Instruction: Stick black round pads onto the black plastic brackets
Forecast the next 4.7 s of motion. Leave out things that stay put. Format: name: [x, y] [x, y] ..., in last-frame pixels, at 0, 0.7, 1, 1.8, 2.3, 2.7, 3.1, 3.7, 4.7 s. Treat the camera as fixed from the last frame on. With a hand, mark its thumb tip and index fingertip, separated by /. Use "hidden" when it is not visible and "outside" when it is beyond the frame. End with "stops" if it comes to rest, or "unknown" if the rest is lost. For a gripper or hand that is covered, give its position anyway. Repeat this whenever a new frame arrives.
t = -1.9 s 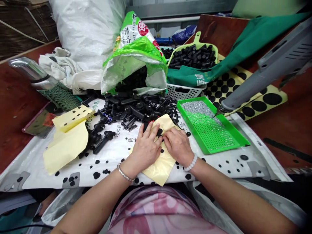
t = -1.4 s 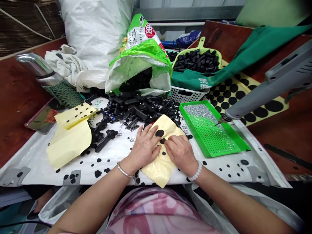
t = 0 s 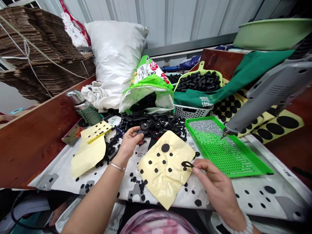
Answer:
black round pad: [187, 164] [169, 159] [167, 159] [166, 161] [166, 162] [167, 161] [166, 160] [166, 158] [160, 157]
black plastic bracket: [142, 129] [161, 161] [159, 162] [159, 164] [159, 165] [160, 163] [159, 162] [159, 160] [153, 168]
left hand: [145, 133]/[141, 127] [167, 172]/[168, 150] [164, 173]/[166, 151] [166, 171]/[166, 153] [167, 170]/[166, 153] [166, 167]/[166, 153] [166, 165]/[165, 153] [165, 162]/[165, 153] [157, 155]/[160, 152]
right hand: [194, 168]/[195, 170] [174, 158]/[177, 161] [171, 158]/[174, 161] [170, 159]/[174, 164] [171, 159]/[176, 164] [171, 160]/[173, 163] [171, 159]/[172, 161] [172, 156]/[172, 160] [165, 154]/[166, 159]

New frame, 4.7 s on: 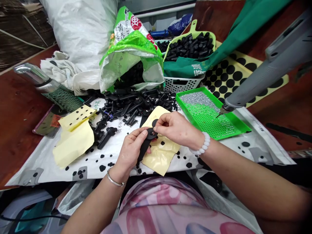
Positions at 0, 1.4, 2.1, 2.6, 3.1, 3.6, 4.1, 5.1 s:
black round pad: [152, 133] [153, 135] [156, 140] [157, 141] [157, 140] [157, 139] [155, 137] [153, 137]
black plastic bracket: [146, 144] [147, 140] [148, 141] [149, 142] [149, 142] [149, 141] [151, 139] [147, 145]
left hand: [148, 131]/[151, 128] [156, 142]/[153, 130] [153, 147]/[156, 131] [154, 148]/[157, 132] [155, 149]/[157, 133] [156, 142]/[156, 133] [154, 139]/[155, 133] [151, 136]/[153, 131]
right hand: [157, 129]/[158, 133] [160, 132]/[160, 136] [162, 134]/[162, 137] [162, 134]/[163, 137] [163, 135]/[163, 139] [162, 135]/[162, 138] [162, 133]/[162, 137] [152, 143]/[154, 134]

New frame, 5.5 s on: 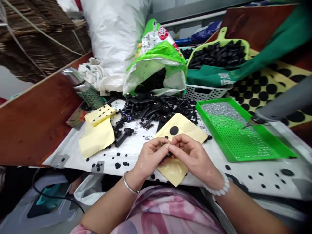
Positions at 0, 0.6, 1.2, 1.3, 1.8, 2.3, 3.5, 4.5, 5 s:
yellow sticker backing sheet: [177, 147] [177, 147] [175, 150] [175, 150] [175, 150] [174, 152] [171, 154] [179, 158] [179, 158]
black plastic bracket: [168, 155] [125, 142] stops
black round pad: [174, 131] [174, 131] [174, 131] [175, 130] [175, 130] [172, 131] [170, 136] [192, 133] [185, 131]
black plastic bracket: hidden hidden hidden hidden hidden hidden hidden [149, 118] [155, 134]
left hand: [169, 143]/[169, 144] [132, 138]/[131, 138] [164, 131]/[160, 125] [168, 130]/[163, 122] [169, 130]/[166, 130] [171, 136]/[169, 128] [169, 134]/[168, 136] [153, 123]/[153, 116] [156, 136]/[157, 131]
right hand: [168, 146]/[170, 146] [186, 134]/[186, 137] [178, 131]/[178, 131] [178, 132]/[178, 131] [177, 131]/[176, 128] [174, 131]/[172, 128] [175, 135]/[172, 138] [202, 139]/[200, 139] [191, 131]/[189, 131]

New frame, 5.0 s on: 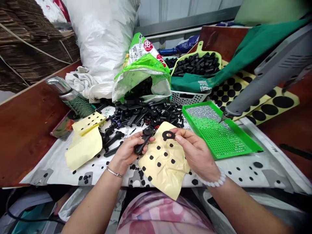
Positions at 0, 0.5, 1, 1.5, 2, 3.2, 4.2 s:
black round pad: [169, 135] [164, 137] [166, 136] [157, 129] [156, 129] [154, 140] [151, 141]
black plastic bracket: [144, 140] [149, 144] [148, 146] [149, 145] [149, 146] [144, 143] [144, 145]
left hand: [145, 141]/[146, 137] [152, 142]/[155, 136] [149, 140]/[153, 136] [152, 152]/[149, 132] [150, 157]/[148, 136] [150, 150]/[150, 132] [150, 147]/[149, 134]
right hand: [175, 135]/[174, 135] [170, 135]/[167, 134] [173, 134]/[170, 133] [158, 146]/[161, 131] [158, 152]/[162, 136] [158, 137]/[157, 137] [156, 138]/[156, 141]

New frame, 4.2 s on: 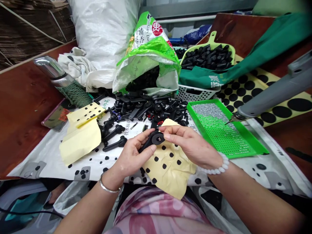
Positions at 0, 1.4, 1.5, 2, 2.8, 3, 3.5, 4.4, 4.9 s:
left hand: [156, 145]/[154, 130] [156, 144]/[155, 130] [156, 145]/[155, 131] [154, 148]/[155, 131] [150, 146]/[151, 129] [150, 147]/[152, 130] [151, 148]/[154, 130] [156, 143]/[154, 131] [154, 142]/[153, 131]

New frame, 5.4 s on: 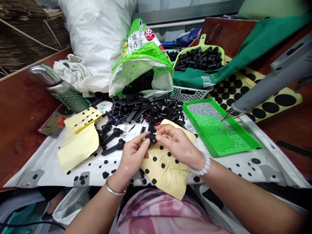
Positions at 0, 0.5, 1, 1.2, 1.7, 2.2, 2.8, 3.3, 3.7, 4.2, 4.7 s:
black round pad: [152, 139] [150, 138] [150, 140] [144, 136] hidden hidden hidden hidden [157, 138] [158, 142] [138, 127]
black plastic bracket: [146, 140] [146, 140] [147, 141] [141, 145] [138, 144] [144, 145] [144, 139] [143, 136] [150, 145] [152, 148] [137, 133]
left hand: [151, 140]/[151, 133] [149, 139]/[149, 133] [150, 141]/[150, 133] [143, 138]/[145, 131] [136, 130]/[146, 134] [137, 133]/[147, 131] [145, 144]/[142, 127] [146, 142]/[135, 122] [152, 152]/[145, 126] [155, 155]/[152, 157] [144, 139]/[143, 143]
right hand: [157, 136]/[158, 139] [156, 135]/[155, 138] [148, 135]/[151, 134] [153, 137]/[150, 133] [155, 137]/[152, 130] [154, 145]/[152, 138] [151, 138]/[151, 142] [151, 135]/[151, 141] [153, 145]/[149, 135] [154, 148]/[157, 140] [154, 138]/[155, 126]

